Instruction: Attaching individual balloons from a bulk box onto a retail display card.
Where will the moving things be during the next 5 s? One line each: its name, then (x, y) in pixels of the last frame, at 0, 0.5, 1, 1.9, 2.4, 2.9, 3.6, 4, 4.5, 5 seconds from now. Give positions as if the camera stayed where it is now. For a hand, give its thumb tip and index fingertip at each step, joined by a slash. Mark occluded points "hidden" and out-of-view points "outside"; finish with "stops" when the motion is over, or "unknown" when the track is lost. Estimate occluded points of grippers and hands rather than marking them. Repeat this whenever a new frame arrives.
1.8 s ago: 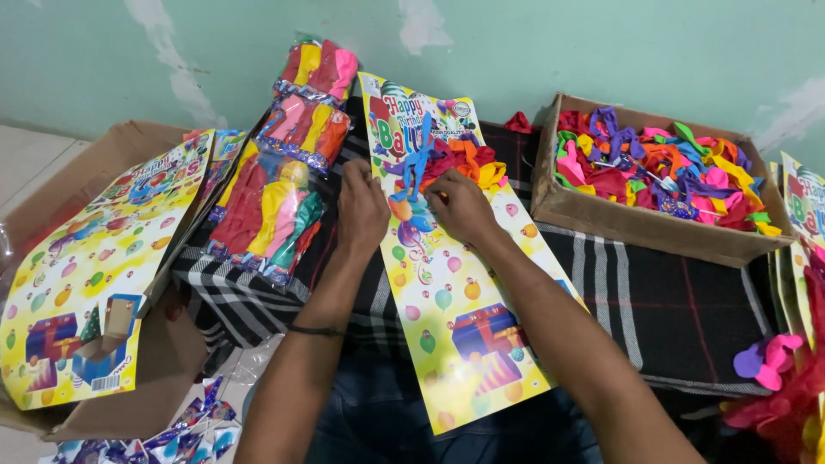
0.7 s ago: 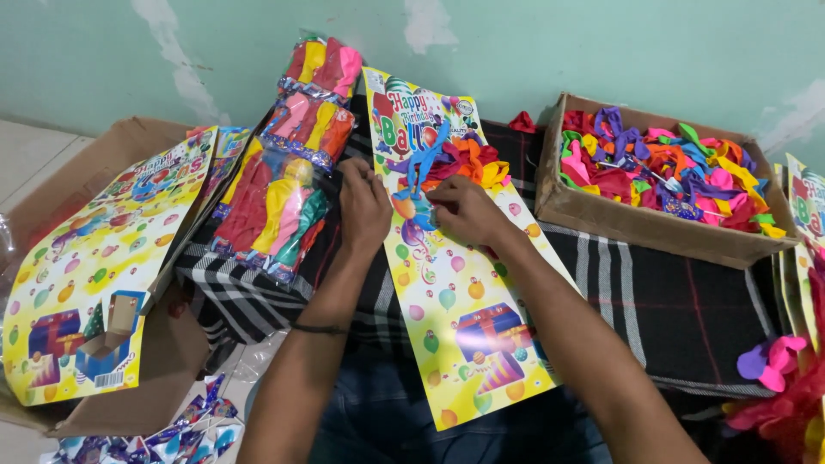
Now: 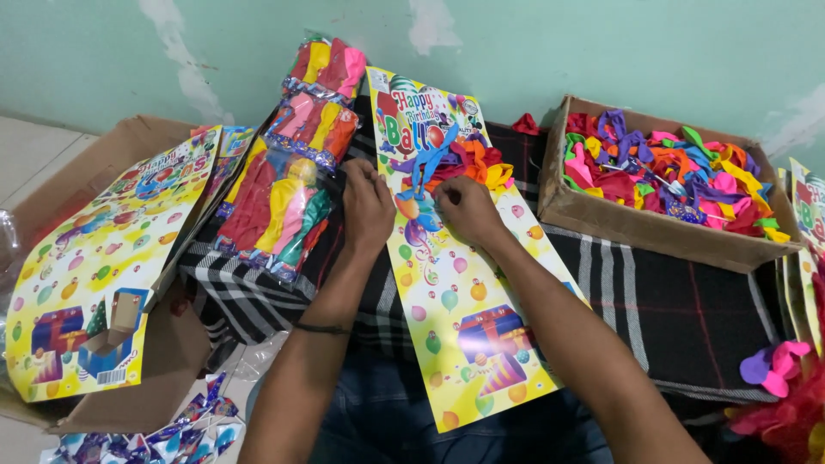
long red balloon: hidden hidden hidden hidden hidden (455, 161) (419, 155) stops
left hand: (379, 176)/(371, 168) (378, 176)/(372, 168) (379, 175)/(371, 168) (381, 176)/(373, 170) (381, 176)/(377, 171) (379, 183)/(375, 172) (374, 196)/(377, 184) stops
right hand: (438, 202)/(436, 194) (439, 202)/(436, 195) (446, 206)/(435, 195) (428, 206)/(437, 203) (452, 223)/(455, 215) (472, 162)/(469, 148) (472, 160)/(461, 138) (447, 181)/(443, 174) (481, 205)/(487, 189) (485, 166)/(486, 139)

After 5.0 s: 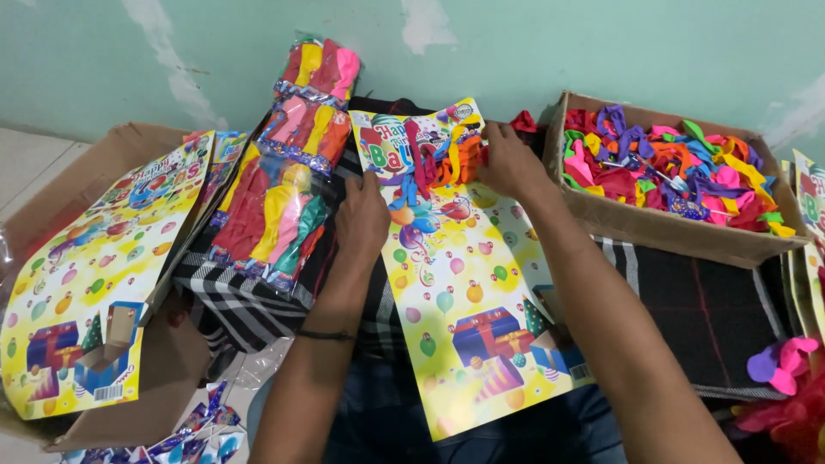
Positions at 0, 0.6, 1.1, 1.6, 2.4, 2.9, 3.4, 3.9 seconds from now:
left hand: (374, 196)/(375, 187) (373, 195)/(375, 188) (374, 195)/(375, 189) (374, 196)/(375, 189) (372, 192)/(373, 186) (373, 201)/(375, 192) (398, 212)/(379, 188) (465, 177)/(458, 141)
right hand: (484, 166)/(484, 140) (480, 163)/(490, 130) (487, 146)/(476, 133) (479, 159)/(475, 157) (486, 161)/(482, 142) (486, 194)/(480, 172) (466, 229)/(476, 200) (583, 205)/(570, 189)

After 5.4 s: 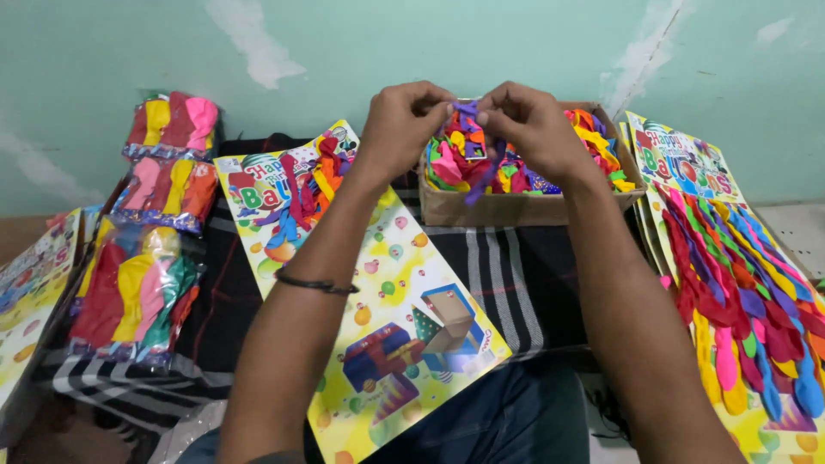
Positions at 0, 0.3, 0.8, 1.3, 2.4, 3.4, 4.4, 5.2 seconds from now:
long purple balloon: (487, 168) (402, 228) (363, 242) (379, 245) (378, 250) (378, 251) (378, 250) (383, 241)
left hand: (447, 113)/(451, 105) (361, 210)/(361, 200) (337, 163)/(339, 172) (260, 187)/(227, 162) (229, 173)/(208, 149) (216, 167)/(201, 152) (215, 172)/(204, 159) (234, 181)/(219, 161)
right hand: (480, 120)/(478, 117) (425, 226)/(427, 224) (341, 179)/(343, 175) (355, 182)/(351, 180) (350, 203)/(350, 198) (350, 202)/(350, 196) (362, 203)/(350, 194) (395, 175)/(373, 164)

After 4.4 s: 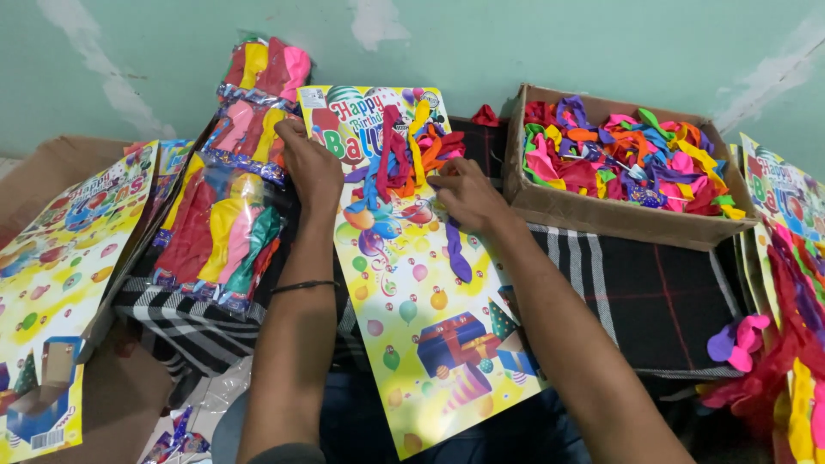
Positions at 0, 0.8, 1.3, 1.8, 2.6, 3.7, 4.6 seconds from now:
yellow Happy Birthday balloon display card: (421, 268) (423, 271) (440, 275) stops
long orange balloon: hidden (585, 135) (585, 135) (583, 120) (580, 87) (462, 166) (466, 176)
left hand: (309, 143)/(303, 128) (323, 154)/(314, 133) (438, 150)/(436, 137) (564, 153)/(562, 149) (538, 59)/(540, 62) (387, 152)/(385, 167) (454, 184)/(452, 170)
right hand: (443, 195)/(429, 184) (478, 170)/(456, 156) (622, 137)/(616, 126) (595, 154)/(587, 152) (606, 119)/(598, 117) (555, 196)/(539, 189) (461, 194)/(467, 183)

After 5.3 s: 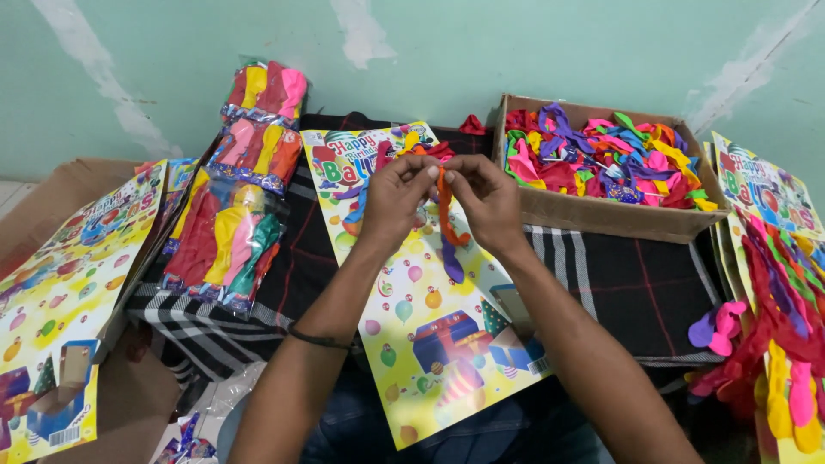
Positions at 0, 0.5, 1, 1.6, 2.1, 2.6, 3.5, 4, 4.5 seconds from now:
long orange balloon: (445, 210) (465, 222) (477, 254) (479, 257) (480, 259) (482, 260) (485, 258) (486, 254) (472, 216)
left hand: (433, 170)/(438, 163) (389, 161)/(356, 152) (331, 179)/(322, 155) (319, 169)/(315, 154) (318, 166)/(313, 156) (321, 167)/(313, 157) (317, 170)/(307, 160) (317, 170)/(307, 160) (322, 184)/(317, 162)
right hand: (446, 176)/(444, 167) (453, 161)/(451, 159) (447, 182)/(442, 182) (443, 183)/(442, 180) (440, 191)/(443, 191) (441, 191)/(447, 191) (446, 190)/(439, 179) (454, 192)/(439, 182) (485, 223)/(478, 194)

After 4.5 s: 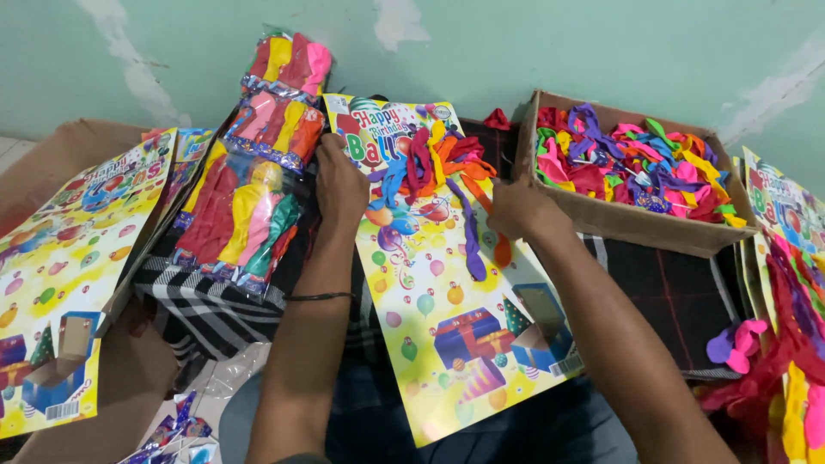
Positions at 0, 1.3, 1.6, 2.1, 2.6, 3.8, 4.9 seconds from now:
long orange balloon: (490, 213) (444, 145) (444, 145) (444, 145) (444, 145) hidden hidden
long purple balloon: hidden hidden hidden (598, 122) (598, 122) (635, 120) (443, 236)
left hand: (346, 167)/(343, 145) (403, 175)/(352, 155) (409, 183)/(358, 153) (409, 184)/(356, 151) (398, 180)/(354, 154) (609, 122)/(612, 119) (413, 220)/(417, 209)
right hand: (505, 221)/(499, 191) (457, 202)/(443, 187) (447, 210)/(432, 194) (441, 212)/(428, 193) (431, 221)/(413, 198) (654, 129)/(648, 131) (431, 217)/(425, 204)

